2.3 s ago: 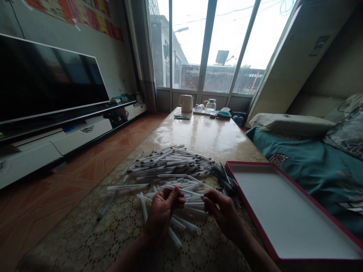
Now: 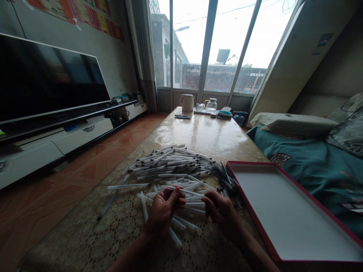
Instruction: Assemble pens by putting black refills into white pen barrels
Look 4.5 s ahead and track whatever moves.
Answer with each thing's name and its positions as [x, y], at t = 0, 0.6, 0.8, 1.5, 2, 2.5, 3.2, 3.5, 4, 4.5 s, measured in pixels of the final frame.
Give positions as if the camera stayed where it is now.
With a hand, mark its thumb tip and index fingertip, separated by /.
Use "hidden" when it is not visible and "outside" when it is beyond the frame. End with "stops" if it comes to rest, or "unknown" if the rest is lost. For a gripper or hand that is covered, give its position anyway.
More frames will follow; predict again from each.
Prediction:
white pen barrel: [185, 191] [178, 187] [182, 190] stops
white pen barrel: [129, 187] [129, 187] [129, 187] [129, 187] [129, 187] [130, 186] [188, 197] [187, 198] [186, 207] [186, 203]
black pen refill: hidden [199, 190] [196, 193] [228, 175] hidden hidden hidden hidden hidden hidden
left hand: [182, 188]/[182, 189] [176, 185]/[176, 185] [178, 186]/[179, 187] [184, 191]/[181, 187] [180, 192]/[174, 181] [131, 186]/[135, 185] [193, 200]/[194, 197] [188, 199]/[188, 199] [193, 210]/[186, 217] [189, 202]/[175, 211]
right hand: [204, 198]/[204, 206] [210, 194]/[208, 189] [206, 198]/[203, 198] [230, 182]/[232, 178] [212, 192]/[212, 195] [212, 192]/[211, 196] [207, 200]/[203, 201] [204, 205]/[208, 210] [202, 213]/[210, 222] [198, 209]/[204, 216]

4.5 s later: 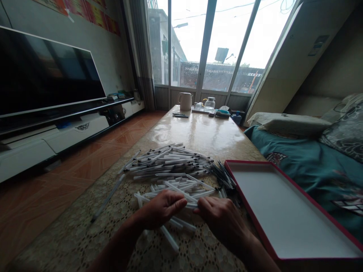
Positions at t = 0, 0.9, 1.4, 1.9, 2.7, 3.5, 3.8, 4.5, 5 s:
white pen barrel: [185, 204] [195, 183] [193, 197] [185, 192] [184, 192] [184, 192] [184, 192] [184, 193] [181, 191]
left hand: [188, 202]/[174, 212] [159, 178]/[156, 173] [201, 200]/[201, 195] [180, 187]/[180, 187] stops
right hand: [197, 210]/[203, 217] [206, 198]/[202, 202] [202, 204]/[197, 186] [207, 195]/[205, 208] [203, 200]/[203, 202] [202, 200]/[201, 200] [203, 200]/[201, 199] [204, 198]/[202, 209] [204, 198]/[204, 203]

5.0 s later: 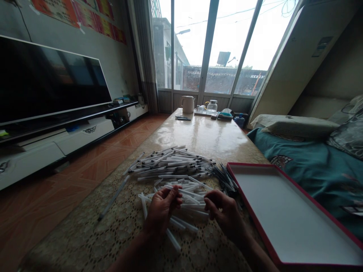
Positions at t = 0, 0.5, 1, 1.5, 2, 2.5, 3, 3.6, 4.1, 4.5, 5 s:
white pen barrel: [183, 191] [171, 186] [170, 183] hidden hidden hidden hidden hidden hidden hidden hidden
white pen barrel: hidden hidden hidden hidden [149, 175] [188, 196] [188, 201] [188, 208] [188, 207] [188, 214] [199, 184]
black pen refill: [196, 196] [220, 179] [225, 178] hidden hidden hidden hidden hidden hidden hidden hidden
left hand: [180, 187]/[181, 188] [168, 181]/[168, 181] [168, 179]/[166, 176] [163, 176]/[161, 171] [150, 172]/[152, 173] [194, 204]/[194, 205] [189, 205]/[188, 205] [191, 208]/[184, 218] [191, 201]/[181, 217] [193, 212]/[184, 225] [166, 177]/[162, 167]
right hand: [205, 199]/[206, 204] [228, 186]/[230, 186] [224, 188]/[224, 185] [223, 189]/[222, 187] [223, 189]/[221, 189] [207, 201]/[204, 196] [202, 208]/[207, 213] [197, 214]/[205, 222] [197, 211]/[205, 216] [199, 219]/[208, 229] [210, 197]/[207, 201]

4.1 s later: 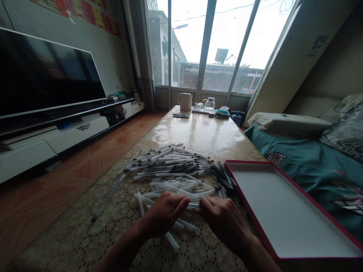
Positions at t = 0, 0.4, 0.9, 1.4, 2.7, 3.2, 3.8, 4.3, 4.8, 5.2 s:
white pen barrel: [186, 206] [186, 212] [198, 183] [190, 197] [186, 191] [186, 191] [186, 191] [186, 191] [182, 189] [172, 183]
left hand: [190, 200]/[180, 217] [192, 211]/[183, 225] [164, 176]/[159, 165] [201, 200]/[200, 198] [182, 187]/[182, 189] [183, 188]/[182, 189] [182, 187]/[182, 188] [183, 188]/[182, 189] [179, 185]/[179, 187] [169, 180]/[167, 181]
right hand: [196, 209]/[204, 215] [197, 217]/[207, 228] [209, 195]/[206, 199] [204, 202]/[198, 186] [205, 198]/[205, 200] [207, 196]/[207, 209] [204, 198]/[203, 203] [208, 195]/[203, 208] [207, 196]/[206, 194] [210, 195]/[211, 198]

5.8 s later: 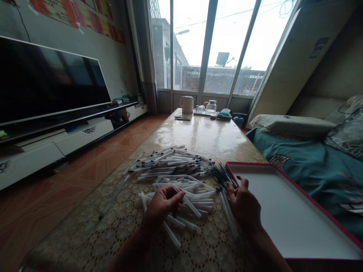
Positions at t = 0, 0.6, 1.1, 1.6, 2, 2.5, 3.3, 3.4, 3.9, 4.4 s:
white pen barrel: [187, 201] [184, 218] stops
white pen barrel: hidden hidden [149, 174] [154, 173] [191, 198] [188, 208] [187, 201] [187, 205] [197, 186] [192, 198]
left hand: [187, 193]/[184, 195] [174, 193]/[174, 187] [148, 178]/[153, 175] [152, 172]/[155, 171] [191, 200]/[195, 198] [195, 212]/[187, 217] [190, 201]/[183, 212] [192, 203]/[184, 215] [171, 179]/[169, 177] [201, 203]/[202, 198]
right hand: [229, 184]/[236, 179] [226, 187]/[228, 183] [224, 188]/[224, 185] [223, 188]/[222, 185] [203, 203]/[202, 199] [200, 214]/[205, 224] [200, 208]/[203, 221] [199, 210]/[201, 229] [207, 196]/[207, 203] [200, 207]/[199, 215]

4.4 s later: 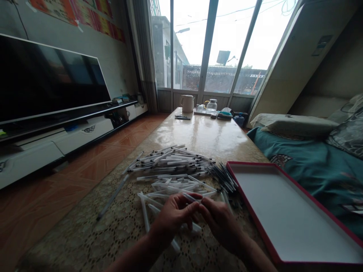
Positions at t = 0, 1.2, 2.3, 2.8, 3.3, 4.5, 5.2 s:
white pen barrel: [192, 199] [185, 192] [185, 192] [186, 193] [184, 191] [186, 198] [197, 217]
left hand: [202, 204]/[202, 199] [182, 189]/[182, 189] [183, 189]/[183, 189] [182, 189]/[183, 189] [181, 188]/[181, 188] [185, 195]/[185, 195] [194, 214]/[195, 199]
right hand: [200, 208]/[199, 216] [207, 198]/[204, 206] [207, 196]/[204, 205] [207, 197]/[205, 209] [206, 197]/[205, 208] [232, 185]/[231, 184] [226, 188]/[227, 187]

